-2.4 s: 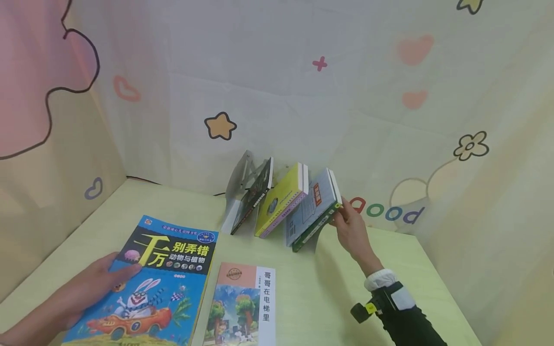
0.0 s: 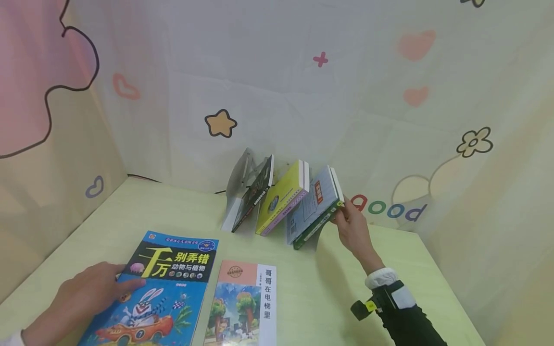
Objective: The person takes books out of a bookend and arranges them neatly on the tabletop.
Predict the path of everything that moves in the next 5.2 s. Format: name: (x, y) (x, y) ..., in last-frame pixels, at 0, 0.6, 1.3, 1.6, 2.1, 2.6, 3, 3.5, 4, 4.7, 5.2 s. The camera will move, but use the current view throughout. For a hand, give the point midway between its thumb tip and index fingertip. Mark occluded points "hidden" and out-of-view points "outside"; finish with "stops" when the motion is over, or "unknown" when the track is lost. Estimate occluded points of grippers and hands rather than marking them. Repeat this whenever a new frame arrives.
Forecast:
dark Sherlock Holmes book: (255, 192) (255, 192) (255, 192) (255, 192) (255, 192) (255, 192) (255, 192) (262, 178) (258, 174) (253, 181) (246, 182)
left hand: (147, 273) (146, 265) (206, 202) (233, 187) (271, 179) (282, 178) (278, 175) (261, 173) (259, 175) (256, 168) (242, 160)

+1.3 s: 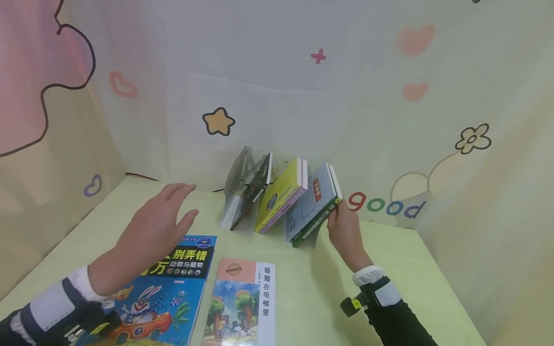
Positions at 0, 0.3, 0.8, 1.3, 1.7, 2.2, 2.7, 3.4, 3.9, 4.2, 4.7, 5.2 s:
dark Sherlock Holmes book: (254, 190) (254, 190) (254, 190) (254, 190) (254, 190) (259, 176) (256, 171) (251, 179) (242, 179) (236, 183) (232, 197) (231, 209)
left hand: (204, 200) (230, 185) (269, 176) (280, 175) (277, 173) (260, 171) (258, 173) (254, 166) (240, 158) (230, 156) (223, 164) (218, 173)

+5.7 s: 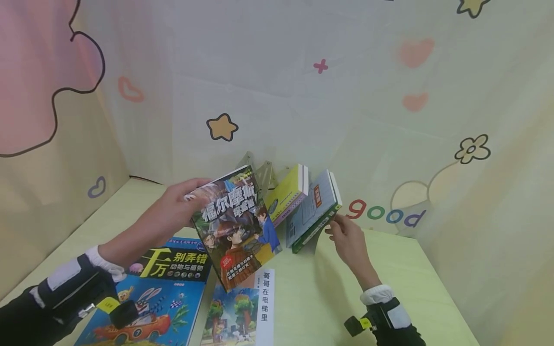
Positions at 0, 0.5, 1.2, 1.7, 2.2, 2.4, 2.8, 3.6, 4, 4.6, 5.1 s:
dark Sherlock Holmes book: (235, 227) (242, 247) (251, 268) (258, 279) (265, 283) (265, 287) (266, 287) (274, 290) (284, 292) (305, 292) (324, 292)
left hand: (222, 187) (228, 201) (239, 216) (246, 225) (255, 231) (256, 234) (254, 234) (256, 232) (245, 216) (232, 191) (235, 175)
right hand: (332, 215) (327, 233) (300, 243) (288, 248) (279, 255) (277, 260) (276, 260) (285, 257) (294, 257) (316, 257) (335, 258)

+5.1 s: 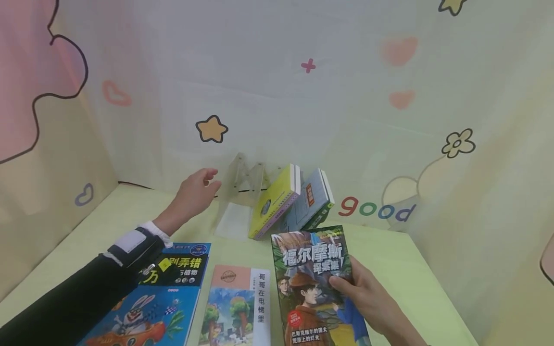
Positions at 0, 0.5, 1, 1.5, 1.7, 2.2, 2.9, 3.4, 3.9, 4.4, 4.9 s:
dark Sherlock Holmes book: (319, 290) (330, 293) (341, 293) (341, 292) (342, 292) (339, 296) (328, 309) (322, 317) (320, 321) (317, 321) (315, 321)
left hand: (226, 177) (231, 171) (235, 169) stops
right hand: (329, 256) (340, 258) (350, 258) (352, 260) (353, 262) (350, 268) (341, 282) (335, 291) (332, 302) (335, 309) (337, 312)

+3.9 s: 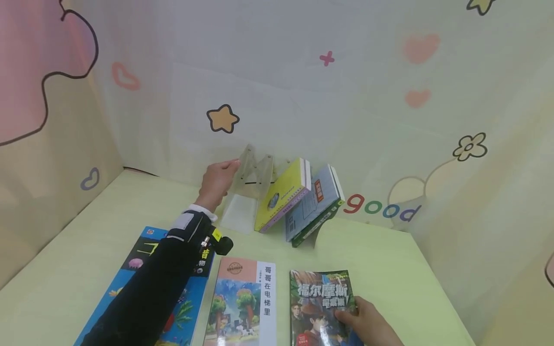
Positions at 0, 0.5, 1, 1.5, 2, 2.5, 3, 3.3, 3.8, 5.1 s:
right hand: (336, 297) (338, 304) (339, 307) (341, 305) (347, 264) (348, 208) (331, 191) (326, 191) (328, 194) (343, 218)

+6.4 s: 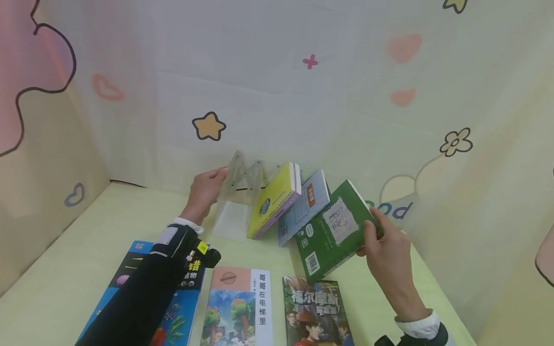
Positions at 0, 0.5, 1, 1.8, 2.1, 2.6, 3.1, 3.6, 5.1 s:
green Diary of a Wimpy Kid book: (336, 231) (348, 236) (352, 252) (345, 259) (336, 257) (321, 253) (313, 243) (307, 239) (249, 268)
left hand: (235, 169) (235, 169) (234, 169) (236, 167) (277, 198) (318, 245) (324, 251) (304, 245) (238, 223)
right hand: (365, 212) (381, 212) (385, 220) (375, 228) (365, 225) (347, 221) (328, 223) (311, 223) (339, 206)

